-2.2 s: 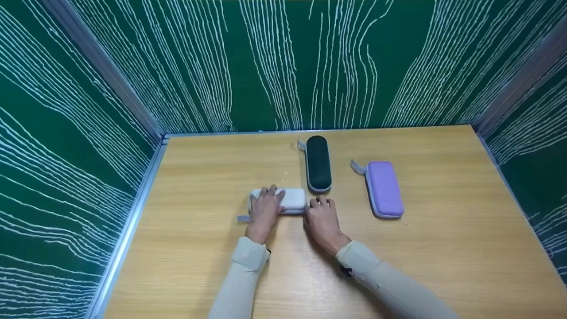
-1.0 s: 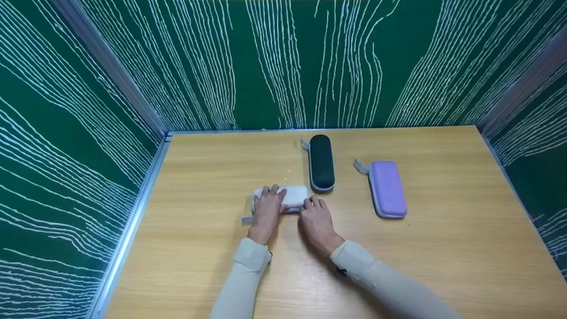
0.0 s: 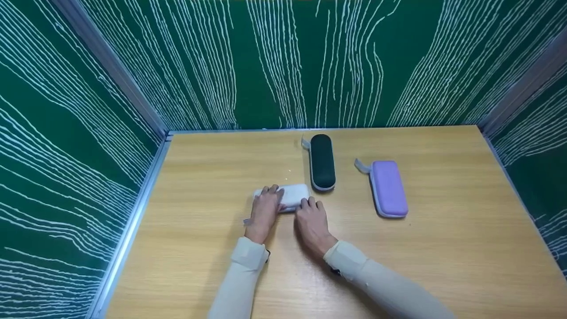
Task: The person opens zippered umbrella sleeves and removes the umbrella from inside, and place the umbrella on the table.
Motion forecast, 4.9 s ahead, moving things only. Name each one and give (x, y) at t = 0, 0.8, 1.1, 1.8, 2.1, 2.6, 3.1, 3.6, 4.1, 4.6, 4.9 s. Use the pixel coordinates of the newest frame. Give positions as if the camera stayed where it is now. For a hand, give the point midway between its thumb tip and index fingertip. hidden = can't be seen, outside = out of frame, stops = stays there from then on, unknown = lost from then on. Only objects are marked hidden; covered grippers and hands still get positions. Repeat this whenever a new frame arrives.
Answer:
right hand: (313, 209) (307, 209) (305, 209) (300, 211) (297, 212) (294, 212) (292, 213) (287, 212) (288, 213) (296, 200) (298, 200)

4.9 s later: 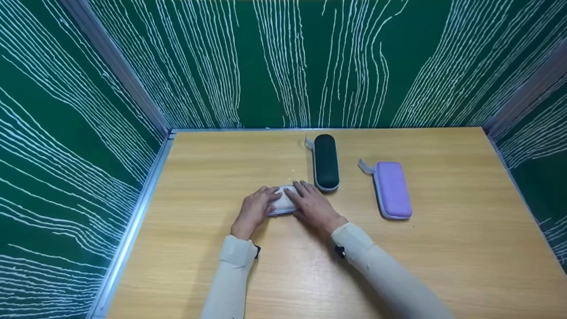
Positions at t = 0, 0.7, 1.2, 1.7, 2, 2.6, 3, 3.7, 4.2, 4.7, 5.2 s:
left hand: (290, 199) (290, 198) (289, 196) (290, 196) (290, 196) (289, 194) (295, 192) (297, 191) stops

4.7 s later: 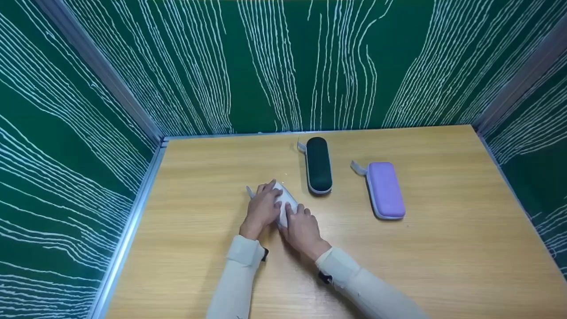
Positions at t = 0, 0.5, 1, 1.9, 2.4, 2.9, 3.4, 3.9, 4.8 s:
left hand: (292, 195) (294, 194) (295, 195) (297, 195) (297, 195) (295, 194) (300, 204) (295, 201) (275, 196)
right hand: (295, 212) (294, 213) (294, 215) (289, 217) (289, 218) (301, 218) (307, 218) (308, 220) (309, 215)

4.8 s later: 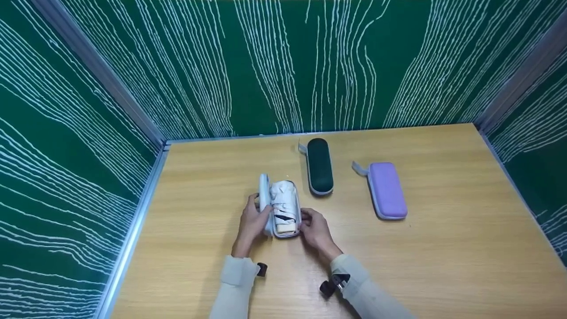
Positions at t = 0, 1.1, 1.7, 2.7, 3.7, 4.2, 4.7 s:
right hand: (311, 216) (289, 212) (289, 208) (290, 205) (294, 199) stops

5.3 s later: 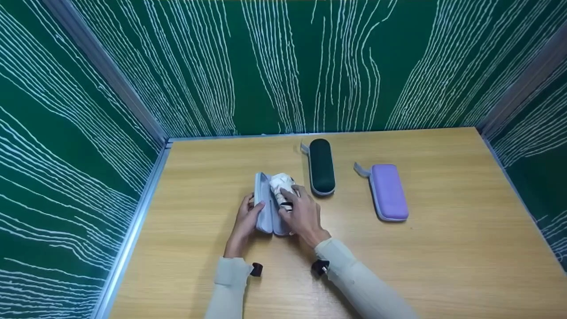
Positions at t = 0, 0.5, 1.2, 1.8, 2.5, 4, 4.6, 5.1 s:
light grey zippered umbrella case: (275, 206) (269, 203) (251, 199) (245, 195) (242, 190) (240, 178) (239, 174) (238, 172)
white folded umbrella: (286, 199) (288, 193) (289, 190) (288, 189) (284, 187) (280, 176) stops
left hand: (271, 196) (264, 194) (245, 189) (239, 186) (238, 181) (236, 168) stops
right hand: (293, 196) (295, 192) (294, 190) (292, 189) (289, 186) (283, 182) stops

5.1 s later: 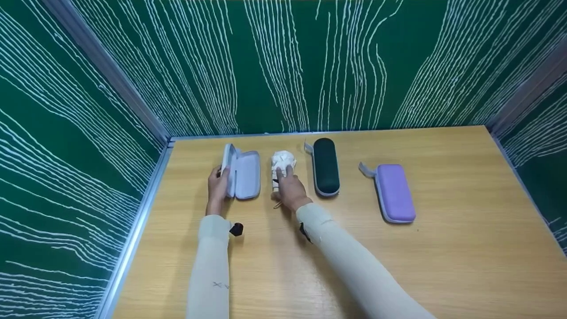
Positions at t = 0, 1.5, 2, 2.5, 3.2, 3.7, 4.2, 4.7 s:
left hand: (237, 164) (227, 173) (227, 174) (258, 175) (303, 181) (325, 186) (335, 186) (344, 185)
right hand: (286, 179) (286, 180) (289, 183) (302, 182) (328, 179) (344, 178) (355, 180) (359, 179)

